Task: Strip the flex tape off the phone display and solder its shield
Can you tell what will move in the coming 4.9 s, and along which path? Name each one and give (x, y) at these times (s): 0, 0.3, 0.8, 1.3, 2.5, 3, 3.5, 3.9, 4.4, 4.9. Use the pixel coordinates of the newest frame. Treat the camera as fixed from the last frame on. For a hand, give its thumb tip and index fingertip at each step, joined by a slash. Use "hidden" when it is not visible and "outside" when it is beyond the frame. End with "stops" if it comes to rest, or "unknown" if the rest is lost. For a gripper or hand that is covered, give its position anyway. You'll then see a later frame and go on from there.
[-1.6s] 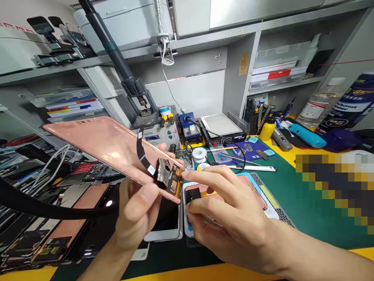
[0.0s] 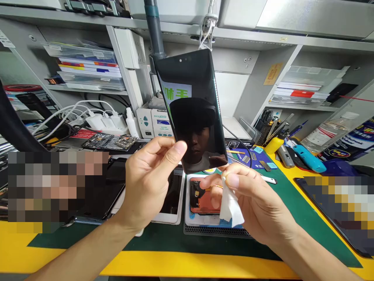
copper-backed phone display with black flex cable: (191, 112) (188, 109) (192, 113) (192, 112) (196, 114) (183, 128) (158, 132) (187, 143) (193, 151) (199, 150)
small white cleaning wipe: (230, 205) (232, 206) (239, 210) (235, 207) (233, 199) (227, 196) (235, 230) (219, 221) (208, 214) (207, 214)
left hand: (185, 145)/(183, 148) (181, 144)/(180, 146) (184, 145)/(181, 149) (183, 144)/(181, 149) (184, 145)/(183, 150) (201, 146)/(194, 147) (170, 153)/(187, 130) (177, 150)/(204, 154) (181, 152)/(200, 158) (187, 164)/(215, 176)
right hand: (225, 178)/(228, 185) (225, 176)/(225, 186) (234, 181)/(235, 192) (227, 179)/(226, 186) (224, 173)/(225, 184) (219, 172)/(221, 178) (231, 209)/(233, 218) (217, 197)/(210, 204) (210, 197)/(202, 204) (208, 198)/(202, 206)

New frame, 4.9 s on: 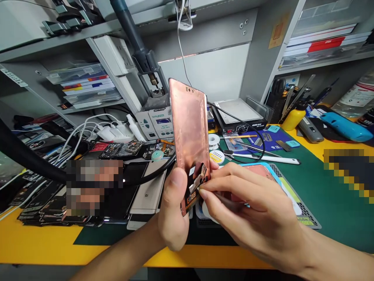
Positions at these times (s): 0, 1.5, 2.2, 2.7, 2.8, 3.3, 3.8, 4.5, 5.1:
copper-backed phone display with black flex cable: (191, 144) (171, 139) (174, 134) (170, 138) (170, 138) (170, 138) (171, 139) stops
small white cleaning wipe: (208, 211) (226, 223) (237, 218) (237, 223) (237, 224) (244, 221) (240, 227) (239, 235) (215, 204)
left hand: (178, 162)/(214, 169) (151, 140)/(204, 152) (170, 161)/(203, 148) (166, 155)/(190, 138) (165, 154)/(186, 136) (163, 153)/(187, 137) (165, 153)/(196, 145) (168, 158)/(184, 134) (166, 154)/(193, 143)
right hand: (209, 193)/(202, 202) (207, 208)/(203, 210) (214, 200)/(210, 200) (215, 207)/(212, 209) (215, 206)/(213, 210) (224, 205)/(217, 211) (222, 206)/(218, 220) (218, 210)/(213, 225) (228, 208)/(222, 214)

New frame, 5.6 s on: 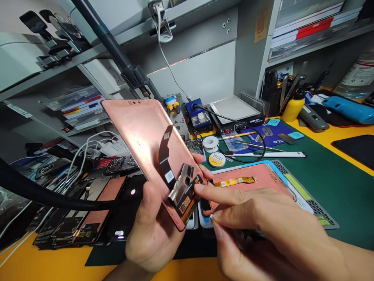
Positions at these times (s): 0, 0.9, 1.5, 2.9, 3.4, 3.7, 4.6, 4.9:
copper-backed phone display with black flex cable: (157, 158) (161, 160) (170, 157) (177, 157) (182, 157) (180, 156) (185, 160) (180, 157)
small white cleaning wipe: (213, 216) (215, 206) (205, 221) (208, 223) (208, 224) (209, 226) (228, 207) (227, 205)
left hand: (150, 174)/(179, 148) (151, 175)/(176, 145) (165, 184)/(187, 159) (173, 185)/(200, 161) (178, 184)/(201, 159) (174, 182)/(203, 163) (162, 160)/(197, 155) (160, 156)/(193, 152)
right hand: (224, 221)/(216, 227) (221, 211)/(215, 210) (211, 209)/(203, 214) (213, 206)/(205, 210) (212, 205)/(202, 211) (210, 206)/(202, 214) (224, 186)/(221, 189) (228, 187)/(225, 181)

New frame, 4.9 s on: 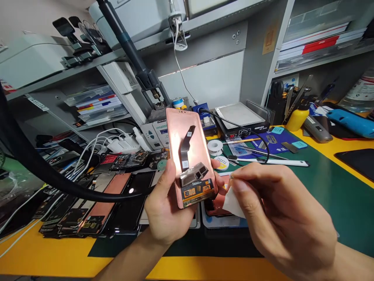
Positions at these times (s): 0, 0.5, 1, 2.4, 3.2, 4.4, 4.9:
copper-backed phone display with black flex cable: (191, 156) (175, 151) (179, 142) (183, 145) (183, 146) hidden (170, 166)
small white cleaning wipe: (233, 203) (231, 189) (233, 186) (234, 197) (234, 199) (243, 174) (241, 194)
left hand: (173, 154)/(202, 153) (191, 157)/(191, 153) (182, 158)/(182, 169) (184, 161)/(181, 178) (184, 162)/(180, 181) unknown
right hand: (233, 187)/(232, 180) (217, 183)/(209, 178) (210, 168)/(225, 183) (211, 163)/(228, 194) (209, 170)/(230, 196) (236, 189)/(232, 188) (229, 185)/(225, 188)

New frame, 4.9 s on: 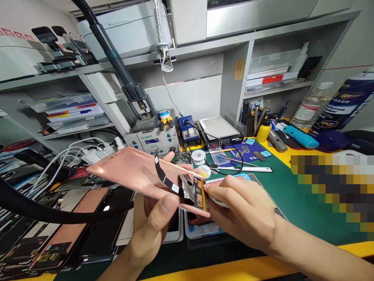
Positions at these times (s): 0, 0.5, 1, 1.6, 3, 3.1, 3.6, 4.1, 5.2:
copper-backed phone display with black flex cable: (153, 178) (155, 167) (163, 171) (162, 167) (180, 181) (178, 182) (177, 186) (185, 196) (157, 175)
small white cleaning wipe: (217, 200) (214, 180) (204, 190) (203, 196) (255, 209) (268, 215) (279, 213) (253, 214) (197, 173)
left hand: (168, 187)/(168, 157) (147, 158)/(171, 158) (156, 164)/(181, 161) (156, 158)/(176, 161) (173, 167)/(187, 176) (171, 166)/(187, 179) (170, 177)/(183, 190) (180, 185)/(200, 190) (148, 173)/(172, 157)
right hand: (208, 192)/(204, 196) (211, 160)/(204, 157) (197, 184)/(191, 171) (195, 186)/(200, 189) (254, 189)/(259, 198) (260, 192)/(268, 199) (266, 189)/(266, 190) (239, 190)/(238, 193) (194, 175)/(197, 172)

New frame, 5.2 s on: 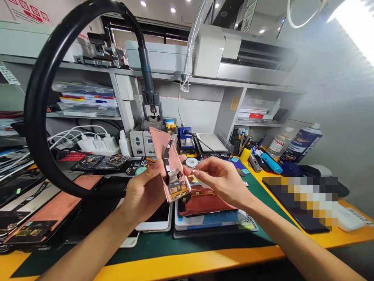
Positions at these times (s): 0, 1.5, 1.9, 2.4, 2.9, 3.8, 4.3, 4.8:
copper-backed phone display with black flex cable: (170, 164) (179, 168) (181, 168) (184, 169) stops
small white cleaning wipe: (195, 171) (203, 201) (200, 200) stops
left hand: (168, 159)/(181, 154) (166, 160)/(187, 161) (174, 160)/(190, 164) (179, 163)/(199, 172) (173, 169)/(194, 176) (175, 171)/(197, 178) (178, 167)/(199, 178) (178, 168)/(199, 179)
right hand: (194, 171)/(194, 171) (187, 195)/(189, 203) (191, 194)/(190, 205) (190, 199)/(188, 208) (192, 197)/(189, 206) (192, 198)/(187, 203) (193, 196)/(189, 207) (192, 198)/(189, 207)

